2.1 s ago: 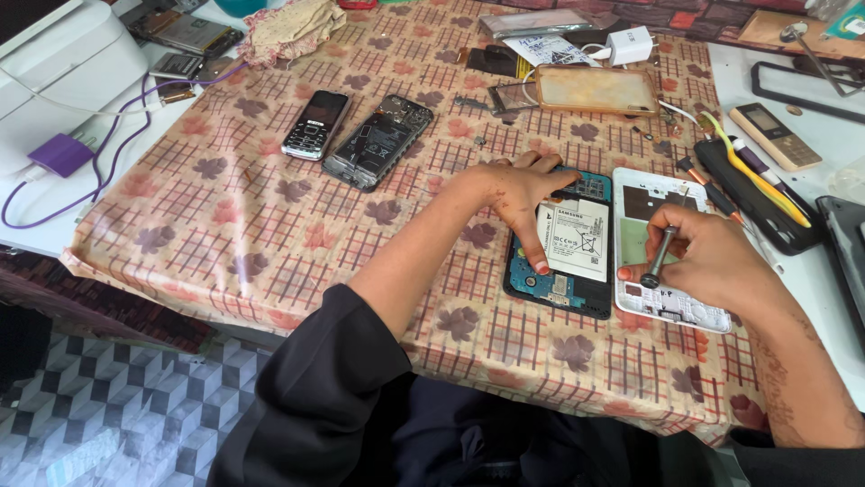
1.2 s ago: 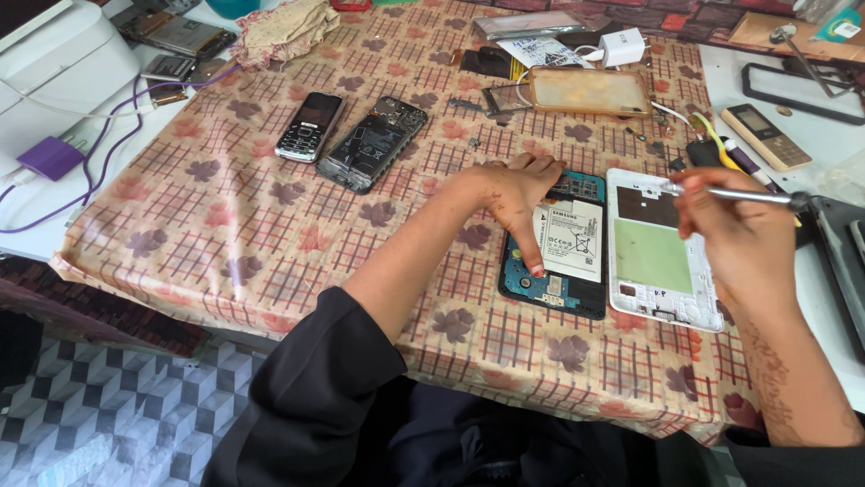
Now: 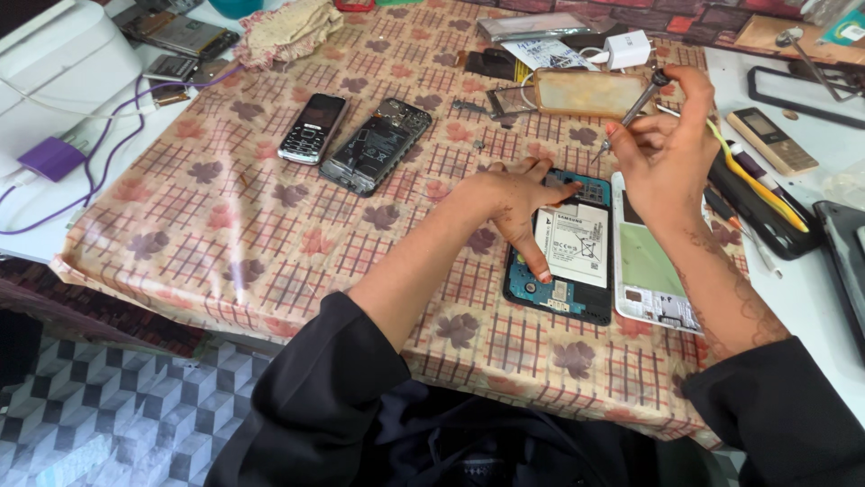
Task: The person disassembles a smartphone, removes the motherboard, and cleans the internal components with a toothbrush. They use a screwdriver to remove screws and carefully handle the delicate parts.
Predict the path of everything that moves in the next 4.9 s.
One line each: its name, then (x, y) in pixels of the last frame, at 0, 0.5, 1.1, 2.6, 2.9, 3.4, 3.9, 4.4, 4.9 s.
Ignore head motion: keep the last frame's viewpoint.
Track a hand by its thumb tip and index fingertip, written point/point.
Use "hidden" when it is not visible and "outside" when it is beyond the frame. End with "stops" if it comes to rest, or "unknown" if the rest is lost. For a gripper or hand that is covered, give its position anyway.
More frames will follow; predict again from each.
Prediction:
silver precision screwdriver: (631, 115) (634, 130) (632, 130) (633, 137) (634, 134) (628, 135) stops
left hand: (532, 284)/(576, 182) (529, 283)/(568, 182) (530, 282)/(563, 188) (524, 269)/(557, 200) (522, 260)/(553, 206) (520, 261)/(553, 194) (506, 251)/(554, 181) (499, 201)/(561, 188) (492, 201)/(559, 187)
right hand: (616, 127)/(669, 80) (616, 144)/(672, 99) (612, 144)/(669, 95) (617, 144)/(678, 91) (631, 147)/(672, 92) (614, 140)/(656, 93) (609, 153)/(656, 91) (608, 154)/(663, 86) (609, 150)/(651, 88)

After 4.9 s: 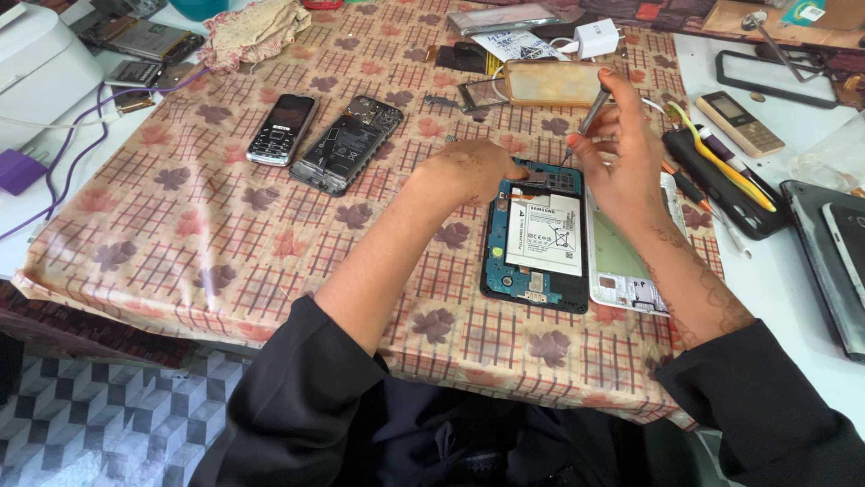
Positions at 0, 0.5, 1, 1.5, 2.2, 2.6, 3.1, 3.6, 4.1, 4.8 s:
left hand: (463, 195)/(529, 178) (496, 180)/(527, 178) (503, 183)/(519, 173) (520, 181)/(507, 166) (518, 183)/(519, 170) (518, 182)/(519, 162) (522, 183)/(517, 169) (521, 183)/(514, 163) (525, 183)/(515, 160) (516, 182)/(521, 165)
right hand: (573, 138)/(607, 74) (578, 136)/(608, 76) (588, 134)/(633, 73) (576, 138)/(623, 74) (586, 142)/(623, 69) (584, 145)/(612, 79) (576, 136)/(622, 72) (588, 136)/(626, 72) (585, 139)/(618, 73) (588, 136)/(626, 67)

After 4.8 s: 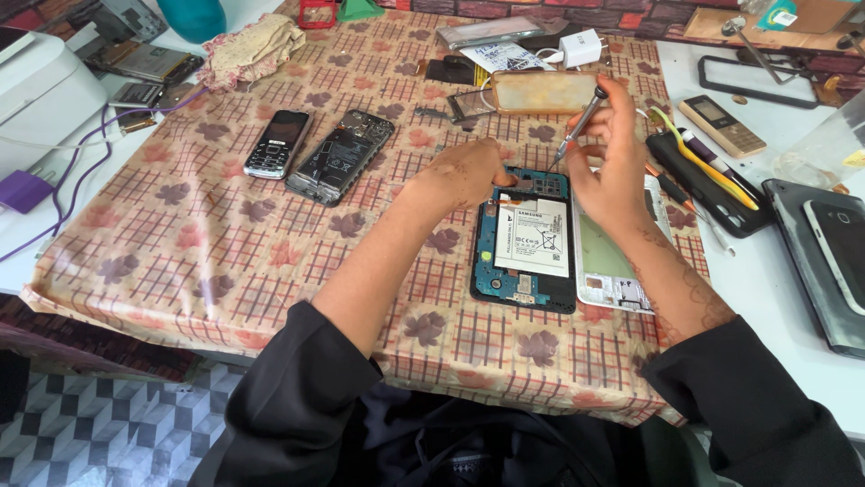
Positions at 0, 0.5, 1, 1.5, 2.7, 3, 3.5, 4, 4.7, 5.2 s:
left hand: (503, 187)/(507, 171) (511, 188)/(503, 174) (509, 189)/(501, 170) (499, 188)/(500, 172) (485, 187)/(522, 178) (481, 193)/(527, 181) (508, 182)/(491, 157) (492, 188)/(489, 161) stops

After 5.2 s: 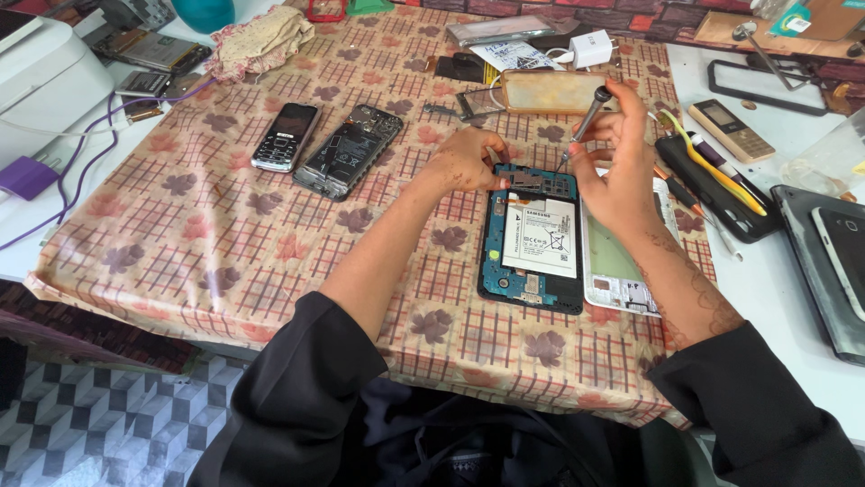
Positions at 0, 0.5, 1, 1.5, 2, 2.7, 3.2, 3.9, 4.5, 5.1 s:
left hand: (504, 190)/(502, 162) (505, 189)/(503, 161) (506, 189)/(502, 161) (507, 190)/(503, 161) (506, 190)/(504, 163) (506, 190)/(503, 161) (506, 190)/(503, 163) (507, 191)/(505, 162) (522, 197)/(549, 174) (524, 195)/(553, 173)
right hand: (575, 146)/(614, 83) (575, 145)/(612, 82) (580, 150)/(613, 76) (571, 149)/(607, 89) (575, 146)/(614, 85) (568, 150)/(607, 90) (592, 149)/(618, 86) (576, 152)/(614, 90) (571, 147)/(607, 81) (564, 147)/(596, 91)

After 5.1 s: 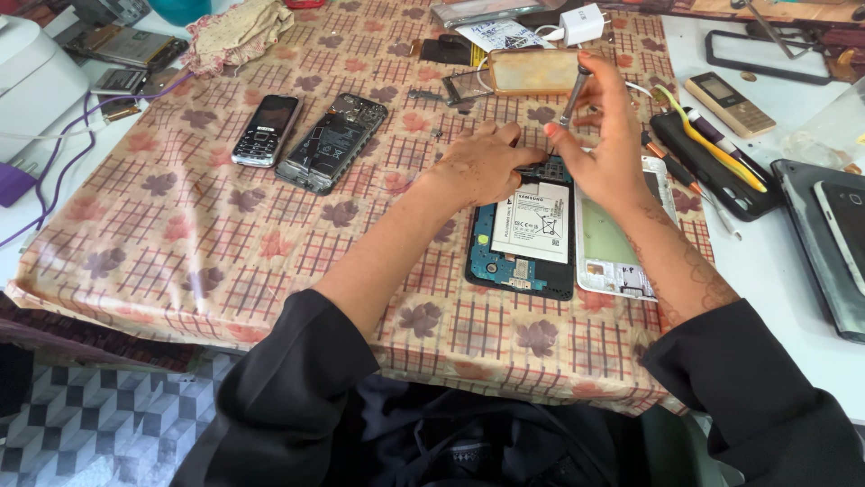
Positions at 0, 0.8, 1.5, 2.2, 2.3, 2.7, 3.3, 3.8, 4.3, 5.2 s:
silver precision screwdriver: (570, 107) (575, 107) (574, 110) (566, 139) (563, 140) (552, 144) (598, 144) (619, 120) (556, 118) (537, 123)
left hand: (516, 182)/(545, 158) (518, 184)/(546, 158) (517, 183)/(544, 157) (512, 182)/(541, 160) (514, 183)/(540, 160) (513, 183)/(542, 159) (508, 178)/(533, 127) (490, 178)/(494, 138) (487, 183)/(494, 150) (488, 180)/(492, 154)
right hand: (554, 130)/(584, 69) (565, 123)/(590, 57) (564, 121)/(589, 60) (561, 158)/(565, 87) (557, 154)/(562, 86) (557, 155)/(553, 107) (591, 168)/(595, 121) (620, 140)/(615, 118) (556, 117)/(573, 98) (535, 125)/(552, 106)

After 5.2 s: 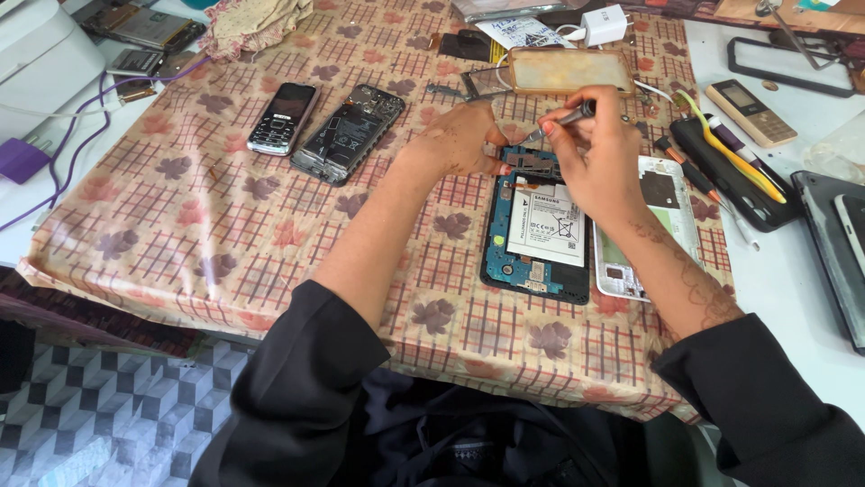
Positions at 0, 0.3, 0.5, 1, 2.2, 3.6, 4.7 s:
silver precision screwdriver: (557, 122) (544, 103) (541, 94) (536, 104) (549, 93) (540, 102) (534, 103)
left hand: (502, 178)/(507, 152) (502, 178)/(508, 143) (501, 179)/(504, 143) (503, 182)/(506, 147) (521, 168)/(496, 157) (526, 178)/(505, 158) (515, 139)/(495, 150)
right hand: (554, 123)/(573, 105) (541, 107)/(551, 63) (539, 89)/(562, 40) (526, 107)/(553, 59) (530, 121)/(581, 43) (539, 117)/(563, 51) (520, 123)/(551, 61)

